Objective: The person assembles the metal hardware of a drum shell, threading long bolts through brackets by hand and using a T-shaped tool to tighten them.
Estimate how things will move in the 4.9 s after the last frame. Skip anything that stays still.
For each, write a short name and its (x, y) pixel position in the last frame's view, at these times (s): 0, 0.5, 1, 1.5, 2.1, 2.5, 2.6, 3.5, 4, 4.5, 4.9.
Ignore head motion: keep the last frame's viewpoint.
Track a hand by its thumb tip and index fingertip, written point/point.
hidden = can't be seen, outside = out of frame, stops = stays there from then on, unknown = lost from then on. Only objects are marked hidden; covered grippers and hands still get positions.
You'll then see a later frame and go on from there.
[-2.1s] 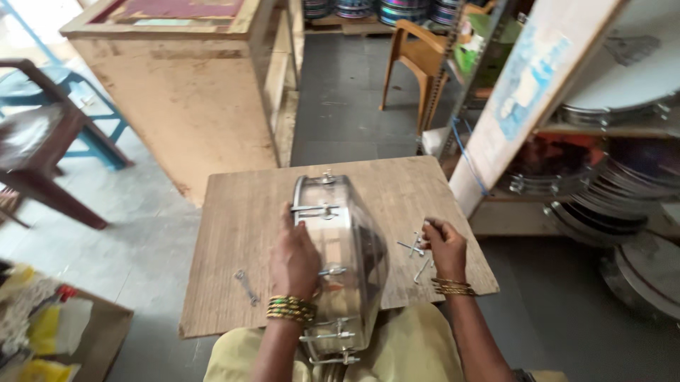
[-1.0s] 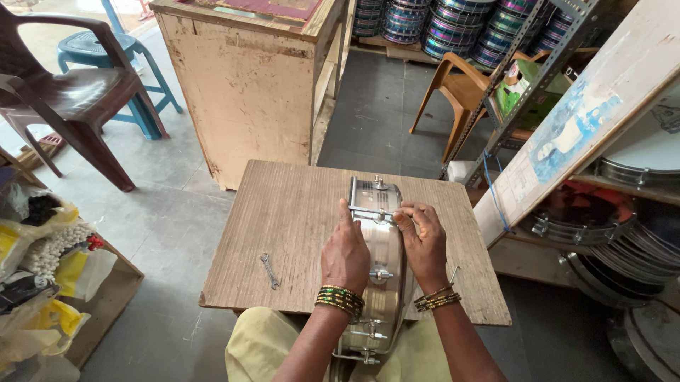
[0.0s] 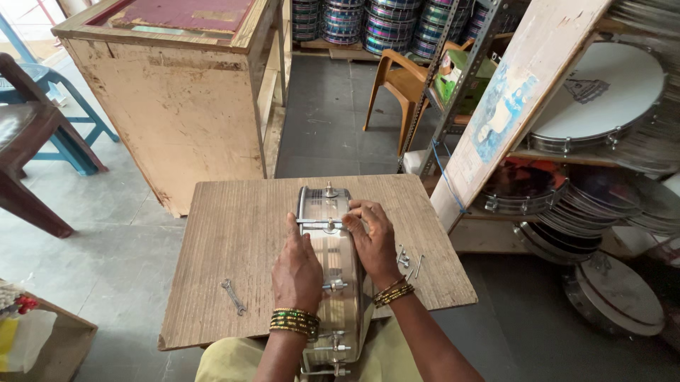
metal hook bolt: (319, 222) (317, 223) (317, 224) (317, 228) (319, 232) (321, 236) (321, 236) (321, 239) (318, 238) (319, 235) (324, 233)
small metal nut: (345, 224) (340, 226) (340, 226) (345, 227) (341, 232) (342, 236) (342, 236) (338, 237) (336, 237) (338, 234) (342, 234)
left hand: (307, 240)/(288, 214) (307, 241)/(288, 215) (307, 240)/(288, 216) (306, 246)/(287, 222) (311, 248)/(288, 222) (312, 251)/(289, 225) (312, 252)/(289, 225) (312, 256)/(287, 228) (312, 253)/(287, 230) (313, 251)/(288, 226) (317, 252)/(291, 224)
right hand: (343, 217)/(350, 218) (339, 222)/(349, 217) (339, 220)/(347, 220) (345, 217)/(345, 215) (346, 225)/(352, 207) (344, 225)/(351, 206) (343, 217)/(350, 201) (345, 211)/(351, 198) (340, 239)/(345, 229) (339, 234)/(344, 228) (343, 233)/(345, 229)

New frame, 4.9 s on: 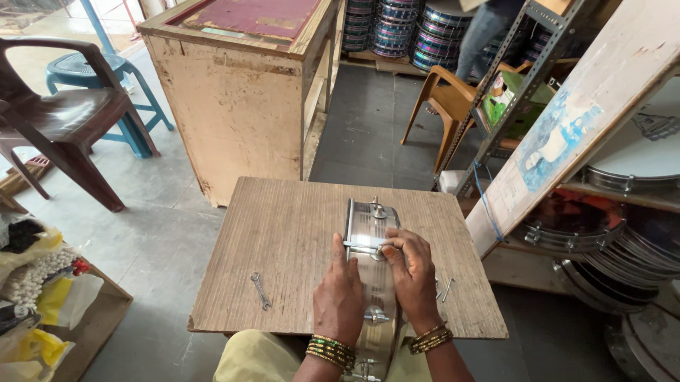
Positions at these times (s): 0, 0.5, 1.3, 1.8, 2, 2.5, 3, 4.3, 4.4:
steel drum shell: (375, 289) (382, 288) (402, 279) (408, 279) (408, 281) (383, 275) (386, 272) (400, 275) (400, 276)
metal hook bolt: (364, 246) (372, 246) (398, 243) (402, 239) (400, 239) (376, 236) (377, 236) (393, 235) (393, 236)
small metal nut: (382, 249) (395, 250) (416, 248) (420, 246) (417, 244) (395, 242) (397, 241) (413, 240) (413, 241)
left hand: (355, 264)/(332, 233) (364, 264)/(343, 235) (390, 258)/(376, 230) (394, 252)/(383, 225) (392, 251)/(380, 222) (364, 251)/(353, 228) (366, 250)/(355, 225) (384, 249)/(370, 223) (384, 251)/(368, 225)
right hand: (384, 249)/(386, 244) (398, 251)/(400, 246) (420, 250)/(419, 247) (423, 246)/(421, 243) (423, 245)/(420, 241) (400, 245)/(400, 236) (400, 242)/(399, 236) (416, 239)/(416, 236) (416, 239)/(415, 236)

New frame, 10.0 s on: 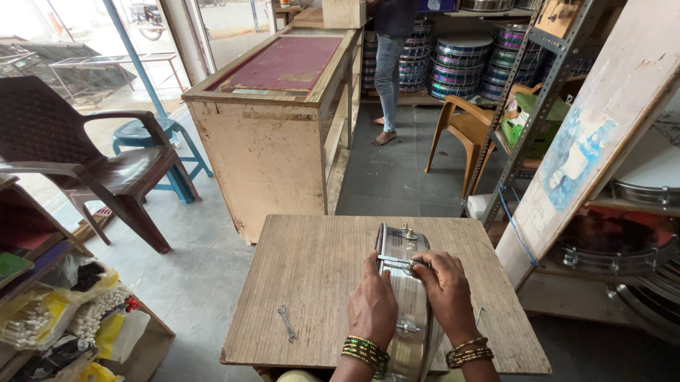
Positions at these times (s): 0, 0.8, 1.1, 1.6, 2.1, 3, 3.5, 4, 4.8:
steel drum shell: (406, 300) (405, 302) (403, 301) (408, 300) (408, 291) (403, 291) (390, 303) (400, 316) (388, 316)
metal hook bolt: (394, 260) (392, 259) (389, 258) (395, 258) (398, 249) (393, 252) (383, 284) hidden hidden
small metal nut: (413, 263) (411, 262) (408, 262) (414, 261) (416, 253) (412, 256) (397, 285) hidden hidden
left hand: (387, 272)/(371, 250) (384, 272)/(371, 252) (381, 272)/(367, 251) (388, 271)/(373, 250) (389, 263)/(376, 243) (382, 264)/(371, 244) (371, 267)/(363, 256) (386, 285)/(371, 272) (368, 307)/(359, 284)
right hand: (416, 267)/(417, 259) (413, 265)/(414, 256) (410, 265)/(410, 255) (417, 263)/(420, 254) (418, 256)/(420, 248) (414, 256)/(415, 249) (401, 287)/(402, 279) (410, 285)/(415, 267) (391, 294)/(394, 288)

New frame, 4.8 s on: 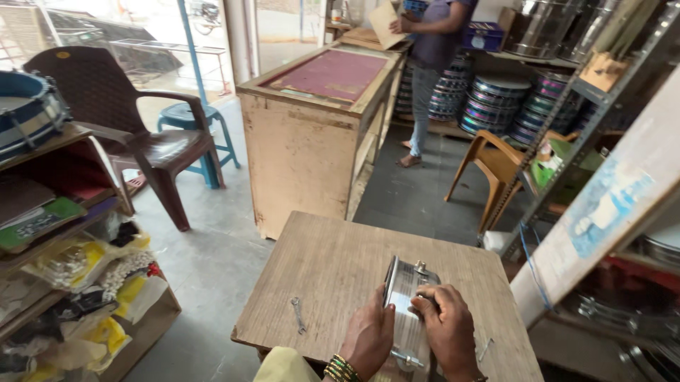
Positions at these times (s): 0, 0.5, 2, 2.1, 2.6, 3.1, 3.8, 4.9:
steel drum shell: (409, 318) (393, 291) (408, 283) (407, 284) (407, 297) (395, 297) (397, 299) (402, 298)
metal hook bolt: hidden hidden (390, 327) (390, 328) (400, 326) (389, 320) (399, 318) (402, 318)
metal hook bolt: (486, 349) (486, 349) (491, 336) (488, 333) (522, 323) (453, 254) (393, 240) (385, 254)
left hand: (390, 307)/(383, 285) (374, 285)/(367, 260) (380, 268)/(370, 250) (379, 270)/(369, 254) (391, 271)/(381, 252) (374, 278)/(363, 259) (386, 280)/(376, 254) (389, 280)/(363, 252)
right hand: (415, 298)/(419, 293) (397, 275)/(401, 267) (479, 341)/(490, 350) (483, 344)/(490, 348) (520, 315)/(521, 316) (451, 257)/(455, 242) (394, 241)/(383, 215) (398, 260)/(385, 253)

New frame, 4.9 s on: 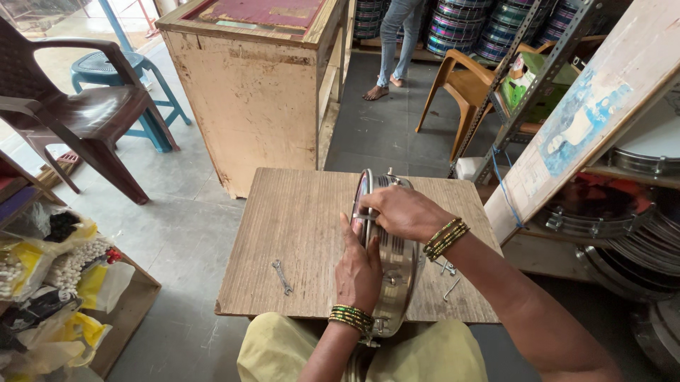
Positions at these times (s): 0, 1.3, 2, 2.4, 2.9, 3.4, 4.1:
steel drum shell: (389, 258) (385, 248) (387, 251) (384, 247) (383, 246) (382, 252) (378, 248)
metal hook bolt: (391, 278) (374, 287) (375, 288) (372, 287) (373, 283) (377, 279) (381, 280)
metal hook bolt: (367, 216) (365, 231) (366, 231) (362, 231) (364, 228) (372, 226) (376, 224)
small metal nut: hidden hidden hidden hidden (448, 272) (422, 231) (396, 224)
left hand: (373, 240)/(340, 213) (354, 246)/(338, 218) (354, 246)/(339, 218) (352, 246)/(335, 218) (352, 242)/(334, 214) (363, 236)/(353, 211) (360, 249)/(370, 217)
right hand: (381, 218)/(366, 212) (463, 272)/(464, 268) (456, 274)/(456, 273) (462, 278)/(462, 275) (445, 274)/(448, 271) (427, 232)/(423, 226) (395, 229)/(396, 220)

